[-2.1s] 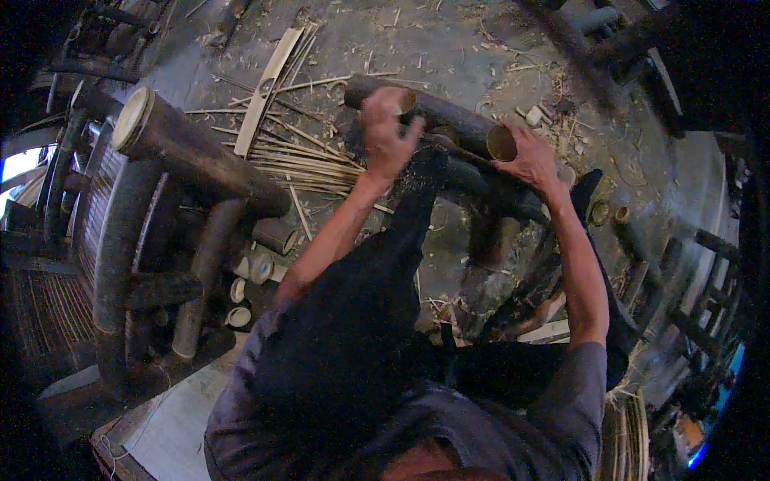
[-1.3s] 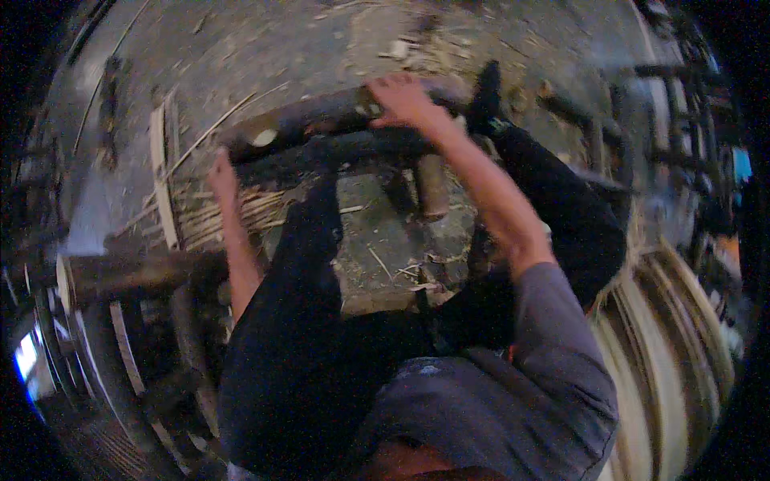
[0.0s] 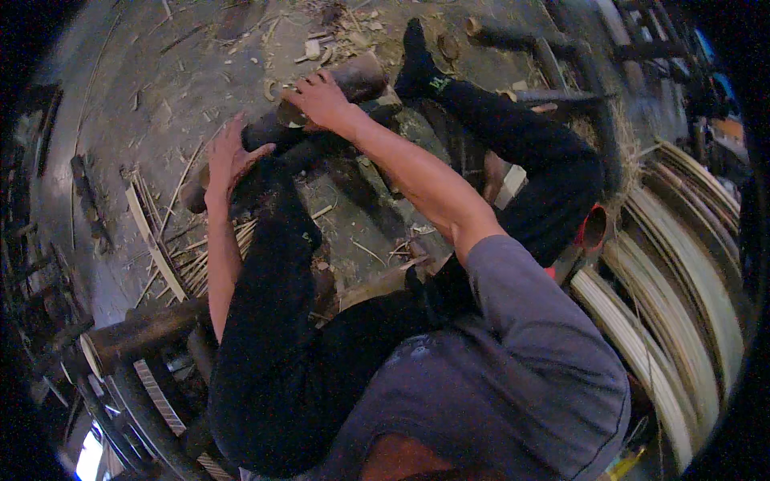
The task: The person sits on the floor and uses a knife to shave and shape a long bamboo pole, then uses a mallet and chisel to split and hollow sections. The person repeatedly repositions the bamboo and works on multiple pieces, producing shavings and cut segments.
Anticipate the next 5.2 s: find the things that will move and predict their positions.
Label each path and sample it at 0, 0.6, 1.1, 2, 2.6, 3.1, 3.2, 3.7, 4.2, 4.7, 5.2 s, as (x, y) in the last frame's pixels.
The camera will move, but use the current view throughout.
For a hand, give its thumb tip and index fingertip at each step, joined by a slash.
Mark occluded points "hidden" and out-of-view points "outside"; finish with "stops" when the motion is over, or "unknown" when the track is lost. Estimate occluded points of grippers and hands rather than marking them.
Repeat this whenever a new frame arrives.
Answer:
short curved knife with black handle: hidden hidden (538, 239) (661, 250) (421, 99) (405, 102) (404, 101) (403, 102) (397, 127) (373, 122) (368, 122)
left hand: (265, 145)/(236, 114) (268, 144)/(246, 113) (256, 141)/(238, 113) (284, 137)/(263, 110) stops
right hand: (307, 125)/(280, 93) (612, 134)/(606, 110) (544, 251)/(539, 251) (641, 248)/(659, 240) (425, 121)/(433, 97) (410, 111)/(412, 103) (408, 111)/(410, 103) (405, 114)/(411, 108) (393, 136)/(395, 120) (375, 128)/(377, 121) (373, 132)/(378, 124)

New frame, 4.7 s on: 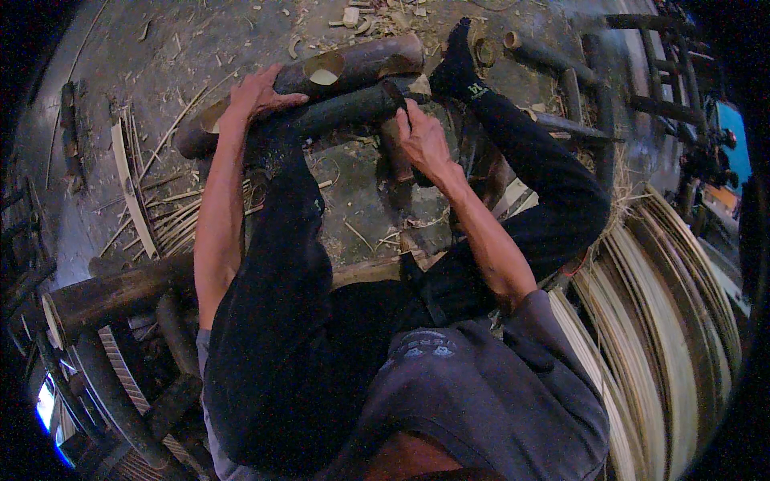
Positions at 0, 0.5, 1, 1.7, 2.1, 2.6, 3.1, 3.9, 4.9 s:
short curved knife with black handle: (401, 106) (396, 105) (385, 105) (350, 107) (361, 107) (338, 112) (330, 113) (320, 122) (306, 127)
left hand: (302, 101)/(279, 65) (297, 100)/(279, 67) (298, 100)/(278, 60) (295, 98)/(277, 64) (307, 76)/(291, 63) (301, 66)/(305, 61) (304, 66)/(302, 57) (301, 64)/(299, 62) (293, 69)/(291, 58)
right hand: (402, 112)/(404, 106) (398, 116)/(404, 109) (386, 126)/(395, 92) (366, 113)/(354, 87) (380, 115)/(366, 88) (338, 117)/(338, 101) (333, 115)/(338, 99) (324, 131)/(322, 118) (313, 143)/(319, 135)

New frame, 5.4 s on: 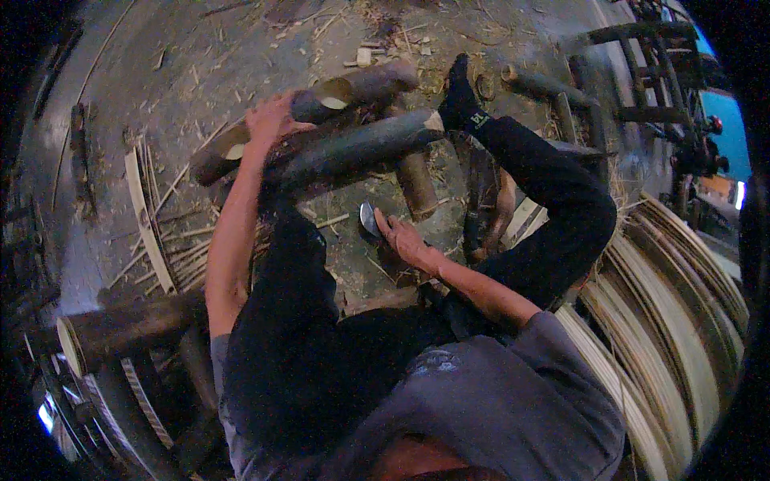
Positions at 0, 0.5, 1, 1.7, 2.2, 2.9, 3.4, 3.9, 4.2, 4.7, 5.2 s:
brown bamboo tube with round holes: (310, 106) (269, 71) (263, 67) stops
dark bamboo pole with tapered end: (343, 153) (343, 153) (343, 153) (322, 151) (321, 146) hidden hidden hidden hidden hidden hidden
long machete knife: hidden hidden hidden hidden hidden (478, 209) (478, 209) (478, 209) (478, 209) (476, 200) (542, 232)
short light brown bamboo segment: (414, 178) (409, 165) (402, 160) (398, 163) (426, 188) stops
left hand: (309, 129)/(293, 88) (267, 89)/(253, 60) (312, 137)/(319, 98) (349, 164)/(356, 120) (333, 156)/(334, 116) (305, 141)/(301, 100) (303, 146)/(300, 107) (316, 138)/(312, 105) (330, 135)/(325, 104) (318, 142)/(304, 119) unknown
right hand: (390, 231)/(376, 207) (401, 200)/(414, 173) (393, 187)/(418, 156) (389, 187)/(414, 158) (591, 254)/(583, 252) (506, 308)/(506, 310) (513, 281)/(509, 280) (463, 276)/(463, 275) (467, 279)/(457, 271) (454, 225)/(466, 206) (523, 249)/(536, 236)

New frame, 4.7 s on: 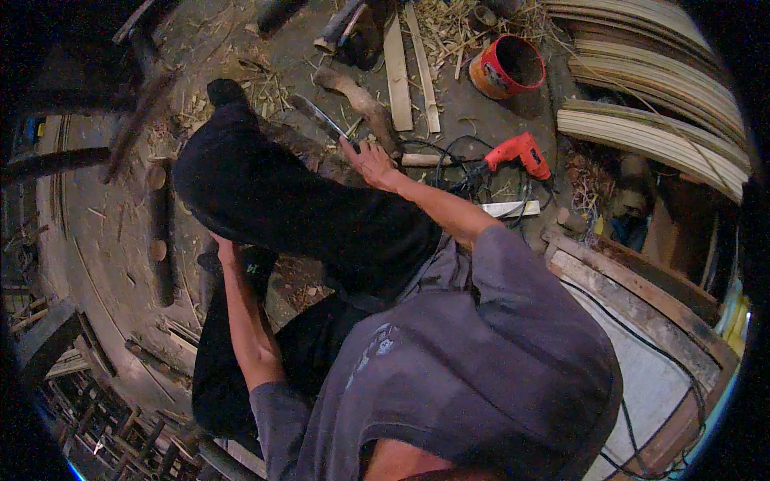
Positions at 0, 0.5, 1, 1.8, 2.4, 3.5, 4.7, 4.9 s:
long machete knife: (337, 132) (429, 75) (434, 88) (434, 88) (434, 88) (434, 88) hidden hidden
chisel with black wrapped handle: hidden hidden hidden hidden (522, 56) (197, 14) (188, 130) (247, 110)
crooked wooden club mallet: (361, 102) (361, 102) (361, 102) (361, 102) (361, 102) hidden outside (202, 45)
right hand: (354, 164)/(340, 142) (433, 107)/(429, 85) (421, 190)/(411, 187) (443, 167)/(431, 152) (531, 46)/(545, 43) outside outside/(428, 1) (318, 60)/(340, 29)

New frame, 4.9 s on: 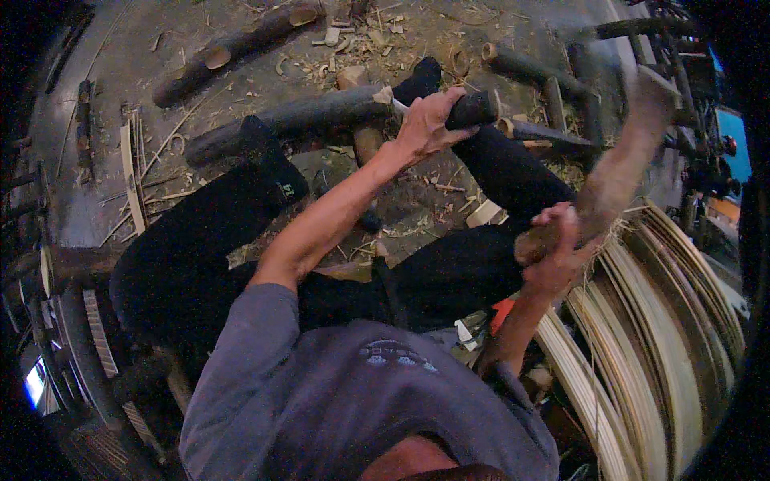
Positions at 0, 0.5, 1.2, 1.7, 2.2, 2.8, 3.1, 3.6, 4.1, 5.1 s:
chisel with black wrapped handle: (460, 111) (440, 109) (436, 103) (436, 96) (432, 90) (427, 97) (422, 97) (280, 104) (297, 112) (299, 102)
crooked wooden club mallet: (611, 174) (539, 123) (526, 130) (542, 131) (533, 99) (659, 158) (490, 101) (407, 35) (349, 50) (309, 67)
left hand: (470, 132)/(461, 95) (443, 125)/(440, 99) (442, 124)/(437, 95) (443, 114)/(437, 92) (437, 109)/(429, 84) (435, 113)/(428, 88) (433, 109)/(425, 86) (296, 91)/(286, 83) (314, 107)/(303, 103) (321, 100)/(311, 91)
right hand: (570, 212)/(581, 204) (513, 194)/(555, 185) (503, 195)/(544, 180) (527, 193)/(553, 185) (503, 142)/(532, 136) (557, 143)/(576, 150) (465, 148)/(503, 138) (408, 92)/(462, 33) (369, 104)/(407, 27) (348, 114)/(364, 33)

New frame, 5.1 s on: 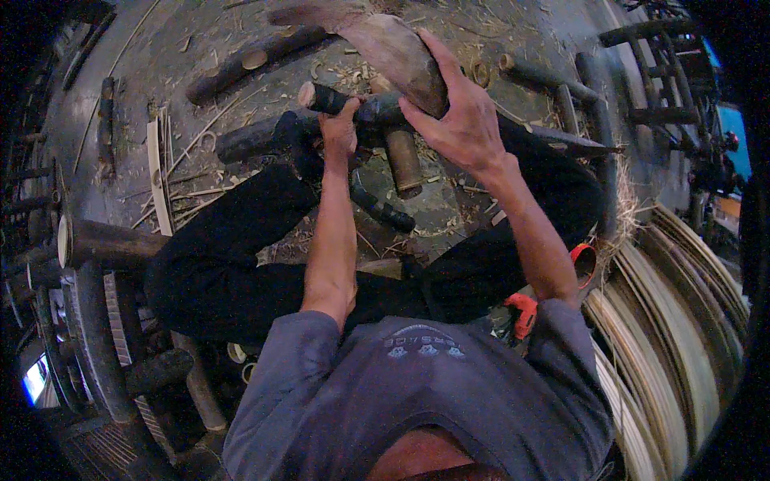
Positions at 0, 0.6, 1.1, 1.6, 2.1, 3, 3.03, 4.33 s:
chisel with black wrapped handle: (336, 103) (336, 102) (346, 107) (345, 108) (361, 94) (462, 116) (463, 117) (458, 104)
crooked wooden club mallet: (385, 51) (241, 76) (212, 54) (170, 39) (383, 17) (563, 135) (563, 136) (620, 173)
left hand: (358, 102)/(347, 93) (362, 101)/(347, 92) (366, 103)/(352, 95) (365, 105)/(348, 100) (380, 95)/(367, 85) (464, 131)/(462, 110) (464, 132)/(462, 109) (464, 117)/(456, 102)
right hand: (405, 101)/(425, 30) (300, 93)/(255, 41) (268, 66)/(239, 9) (243, 56)/(213, 2) (429, 81)/(432, 20) (539, 169)/(567, 162) (539, 170)/(567, 162) (556, 147)/(567, 152)

